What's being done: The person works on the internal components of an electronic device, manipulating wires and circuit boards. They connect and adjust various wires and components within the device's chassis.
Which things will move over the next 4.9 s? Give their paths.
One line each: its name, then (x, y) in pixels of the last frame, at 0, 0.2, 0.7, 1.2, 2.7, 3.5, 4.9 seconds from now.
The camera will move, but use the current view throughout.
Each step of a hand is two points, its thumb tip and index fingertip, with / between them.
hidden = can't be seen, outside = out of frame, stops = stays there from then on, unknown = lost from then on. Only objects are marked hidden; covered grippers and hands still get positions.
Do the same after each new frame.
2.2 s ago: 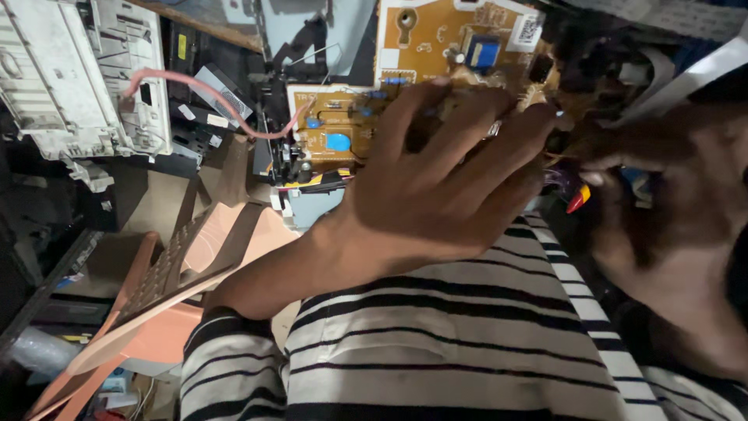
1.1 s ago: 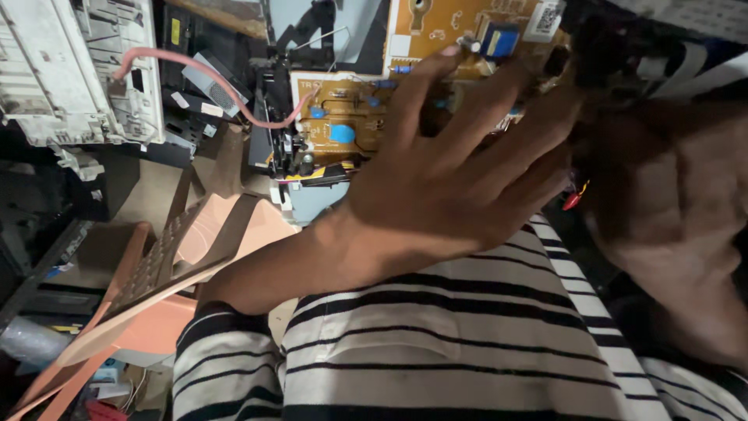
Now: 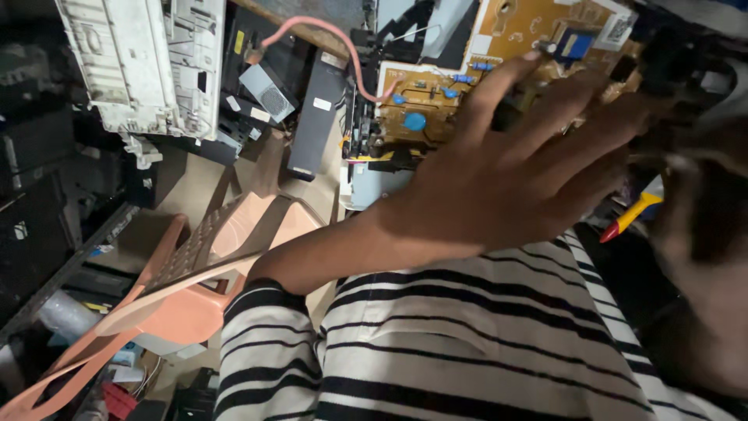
printer chassis with circuit board: (520, 70) (520, 72) (530, 91) (546, 98) (541, 104) (545, 103) (529, 104)
thin pink wire: hidden (668, 170) (617, 170) (614, 171) (593, 170) (640, 184) (583, 168)
left hand: (582, 171)/(614, 141) (568, 174)/(587, 152) (541, 168)/(571, 151) (546, 167)/(563, 145) (527, 197)/(518, 214) (540, 180)/(576, 173) (496, 191)/(515, 179)
right hand: (682, 183)/(686, 159) (694, 196)/(708, 183) (693, 209)/(688, 197) (675, 213)/(672, 198) (677, 205)/(671, 202) (684, 204)/(675, 199) (619, 153)/(608, 151)

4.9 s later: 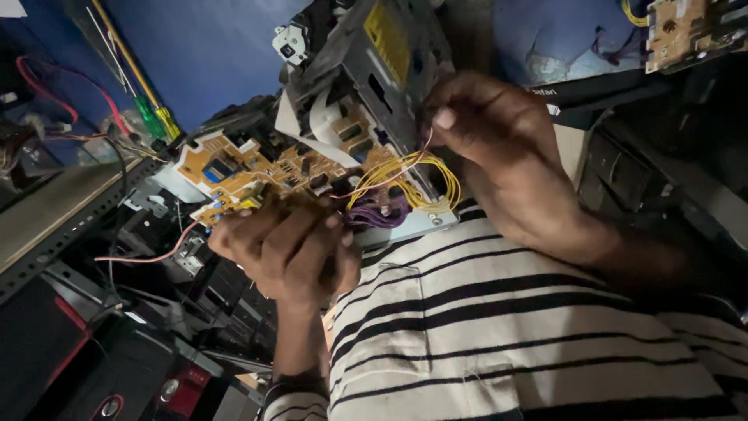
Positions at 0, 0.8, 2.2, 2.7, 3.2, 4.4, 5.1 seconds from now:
printer chassis with circuit board: (321, 146) (282, 167) (269, 171) (257, 171) (259, 170) (270, 162) (274, 164)
thin pink wire: (392, 178) (358, 172) (364, 159) hidden hidden hidden (452, 175)
left hand: (346, 229)/(334, 222) (345, 223)/(332, 217) (330, 212)/(313, 196) (307, 216)/(304, 201) (312, 228)/(306, 215) (319, 212)/(316, 195) (318, 213)/(317, 196)
right hand: (448, 124)/(441, 125) (416, 156)/(384, 150) (404, 208)/(380, 180) (358, 173)/(321, 152) (428, 186)/(419, 180) (448, 211)/(420, 186) (503, 200)/(502, 182)

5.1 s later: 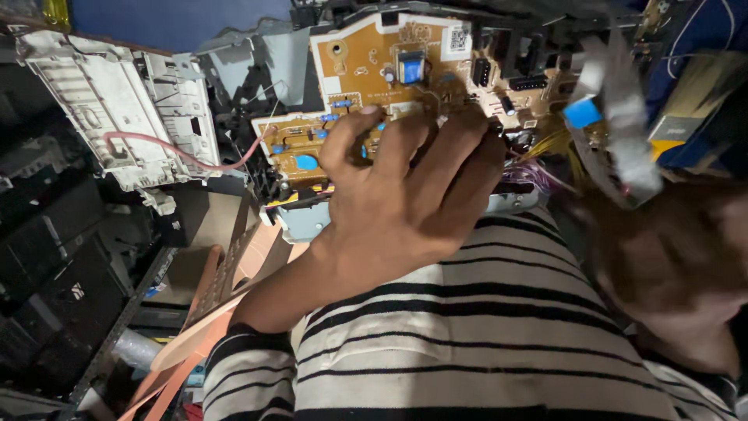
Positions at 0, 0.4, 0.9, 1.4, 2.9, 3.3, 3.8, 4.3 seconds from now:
printer chassis with circuit board: (427, 99) (424, 94) (439, 82) (437, 79) (458, 81) (445, 94) (426, 104) (445, 91)
thin pink wire: (543, 173) hidden hidden hidden (538, 131) hidden hidden hidden
left hand: (454, 168)/(478, 148) (481, 162)/(482, 158) (505, 146)/(495, 131) (512, 151)/(503, 124) (493, 157)/(496, 139) (472, 165)/(491, 147) (44, 121)/(54, 96) outside
right hand: (592, 201)/(599, 187) (591, 154)/(599, 145) (603, 155)/(614, 148) (602, 133)/(622, 128) (606, 150)/(606, 113) (584, 212)/(698, 165) (324, 267)/(291, 212) (349, 212)/(306, 199)

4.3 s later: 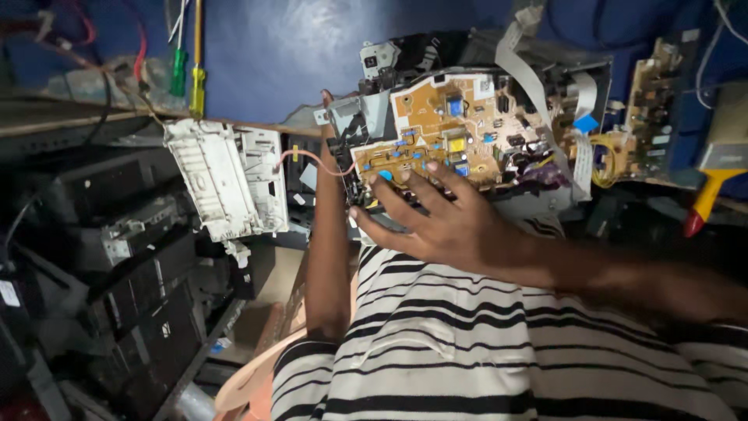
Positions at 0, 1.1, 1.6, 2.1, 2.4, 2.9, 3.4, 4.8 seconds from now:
printer chassis with circuit board: (467, 129) (576, 74) (500, 63) (604, 71) (508, 78) (486, 89) (477, 75) (518, 66)
power supply board on metal bracket: (654, 111) (654, 111) (654, 111) (654, 111) (654, 111) (654, 111) (654, 111) (721, 176)
left hand: (348, 80)/(363, 77) outside outside unknown
right hand: (392, 225)/(358, 209) (559, 200)/(608, 159) (583, 124)/(711, 62) (620, 91)/outside (553, 131)/(640, 88) (536, 155)/(595, 118) (525, 152)/(595, 94) outside

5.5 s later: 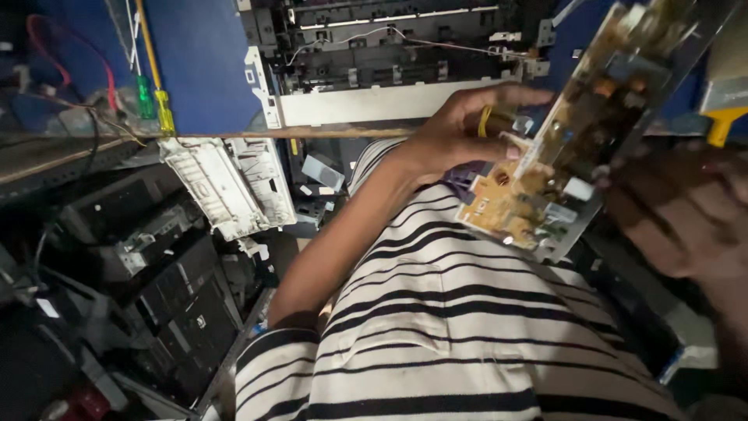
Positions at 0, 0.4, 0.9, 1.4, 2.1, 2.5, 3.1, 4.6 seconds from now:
printer chassis with circuit board: (397, 53) (397, 53) (397, 53) (369, 38) (367, 45) (351, 44) stops
power supply board on metal bracket: (581, 134) (515, 155) (355, 48) (363, 48) (338, 18) (355, 33) (357, 54) (384, 64)
left hand: (511, 159)/(540, 103) (406, 118)/(468, 81) (181, 77)/(160, 42) (272, 100)/(260, 68) (276, 103)/(265, 72) (268, 106)/(251, 67) (343, 130)/(316, 79) (231, 87)/(228, 78)
right hand: (615, 193)/(619, 188) (542, 215)/(546, 206) (406, 96)/(388, 84) (393, 111)/(375, 98) (420, 75)/(406, 63) (411, 101)/(411, 113) (402, 112)/(440, 48) (401, 38)/(401, 29)

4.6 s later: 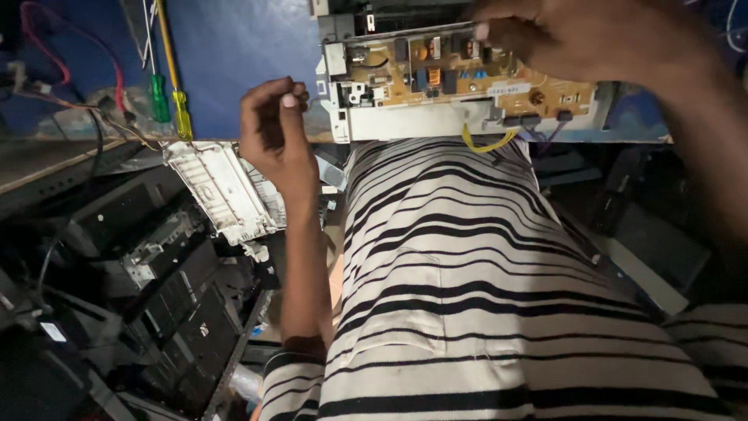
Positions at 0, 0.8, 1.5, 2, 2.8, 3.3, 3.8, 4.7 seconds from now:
printer chassis with circuit board: (462, 70) (456, 64) (456, 57) (463, 50) (466, 55) (461, 69) (474, 57) (474, 57)
power supply board on metal bracket: (473, 76) (529, 66) (594, 39) (518, 76) (448, 73) (469, 62) (560, 11) (543, 55)
left hand: (287, 94)/(284, 84) (315, 92)/(311, 75) (334, 96)/(326, 71) (333, 101)/(328, 71) (329, 102)/(325, 76) (325, 103)/(319, 79) (413, 126)/(387, 72) (475, 102)/(464, 83)
right hand: (482, 46)/(479, 36) (534, 18)/(529, 13) (581, 37)/(574, 25) (549, 23)/(538, 21) (499, 44)/(488, 30) (525, 33)/(511, 23) (683, 14)/(670, 10) (510, 134)/(532, 124)

